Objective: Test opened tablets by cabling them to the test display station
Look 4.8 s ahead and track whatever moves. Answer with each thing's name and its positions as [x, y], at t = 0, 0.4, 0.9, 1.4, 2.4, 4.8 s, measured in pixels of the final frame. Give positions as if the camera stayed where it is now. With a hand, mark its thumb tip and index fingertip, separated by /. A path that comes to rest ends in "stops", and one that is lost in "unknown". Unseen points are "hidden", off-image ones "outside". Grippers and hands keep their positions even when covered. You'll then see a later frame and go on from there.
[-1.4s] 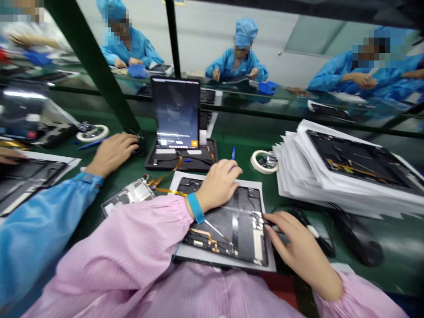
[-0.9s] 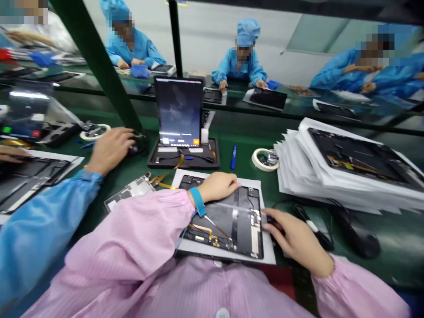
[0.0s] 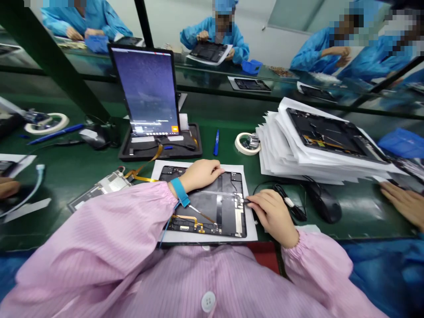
left hand: [226, 172]/[221, 176] [131, 114]/[130, 106] [142, 128]/[138, 128] [163, 132]/[156, 118] [183, 133]/[184, 125] [220, 169]/[211, 173]

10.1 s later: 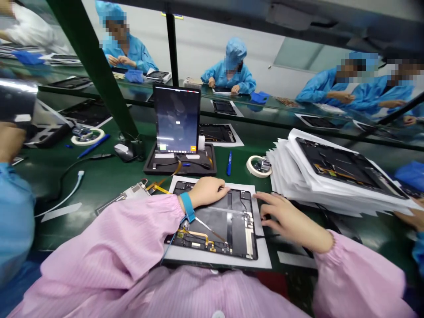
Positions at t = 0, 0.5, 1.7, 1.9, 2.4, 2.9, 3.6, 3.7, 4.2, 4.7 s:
opened tablet on white foam sheet: [215, 221] [215, 221] [215, 221] [215, 221] [215, 221] [215, 221] [207, 225] [208, 224] [235, 165] [214, 128]
blue pen: [229, 163] [231, 161] [277, 211] [279, 209] [234, 165] stops
orange flex test cable: [161, 189] [161, 189] [190, 204] [189, 204] [186, 204] [182, 204] [185, 204] [186, 204] [162, 153] [180, 167]
left hand: [229, 189]/[221, 193] [156, 146]/[156, 138] [195, 208]/[189, 204] [195, 208]/[188, 204] [188, 204]/[185, 207] [188, 201]/[189, 205] [191, 203]/[191, 204] [194, 200]/[192, 201] [181, 153]/[180, 157] [192, 167]/[193, 170]
right hand: [262, 219]/[260, 216] [230, 156]/[226, 155] [248, 204]/[253, 210] [251, 204]/[255, 211] [252, 160]/[252, 155] [240, 172]/[244, 170] [217, 189]/[224, 188] [217, 188]/[223, 189] [253, 150]/[251, 154] unknown

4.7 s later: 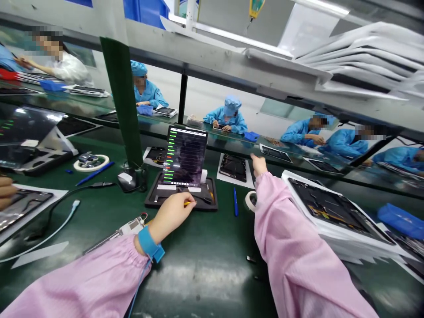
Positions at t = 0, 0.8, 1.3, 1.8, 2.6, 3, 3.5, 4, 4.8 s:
opened tablet on white foam sheet: [335, 210] [343, 215] [358, 212] [293, 237] [214, 267] stops
orange flex test cable: [187, 203] [174, 221] [163, 234] [176, 235] [193, 235] [191, 241] [192, 244] [195, 243] hidden
left hand: [194, 202]/[195, 205] [311, 203]/[305, 213] [331, 199]/[335, 196] [249, 215]/[246, 222] [192, 237]/[196, 239] [187, 238]/[191, 243] [190, 243]/[192, 248] [192, 244]/[194, 247] [214, 216]/[211, 216]

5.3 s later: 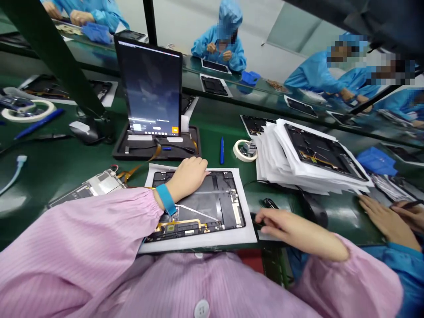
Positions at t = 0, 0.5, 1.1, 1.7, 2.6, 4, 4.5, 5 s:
black cable with angled plug: hidden [243, 195] [245, 199] [243, 202] [245, 205] [242, 198] stops
left hand: [208, 173]/[203, 171] [208, 173]/[202, 172] [212, 172]/[206, 173] [211, 173]/[205, 175] [209, 174]/[203, 179] [147, 127]/[140, 110] [159, 129]/[154, 108] [166, 120]/[162, 96]
right hand: [260, 225]/[258, 223] [247, 195]/[241, 195] [250, 204]/[244, 200] [246, 208]/[239, 203] [248, 206]/[240, 194] [245, 206]/[240, 194] stops

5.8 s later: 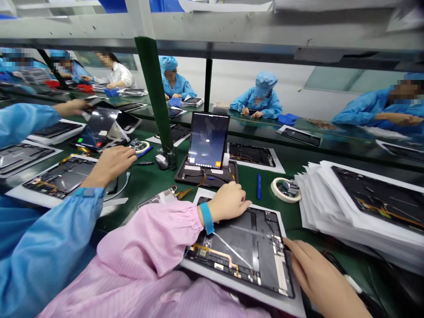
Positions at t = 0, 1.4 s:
left hand: [250, 200]/[243, 201] [252, 211]/[240, 215]
right hand: [291, 256]/[280, 240] [288, 261]/[280, 249]

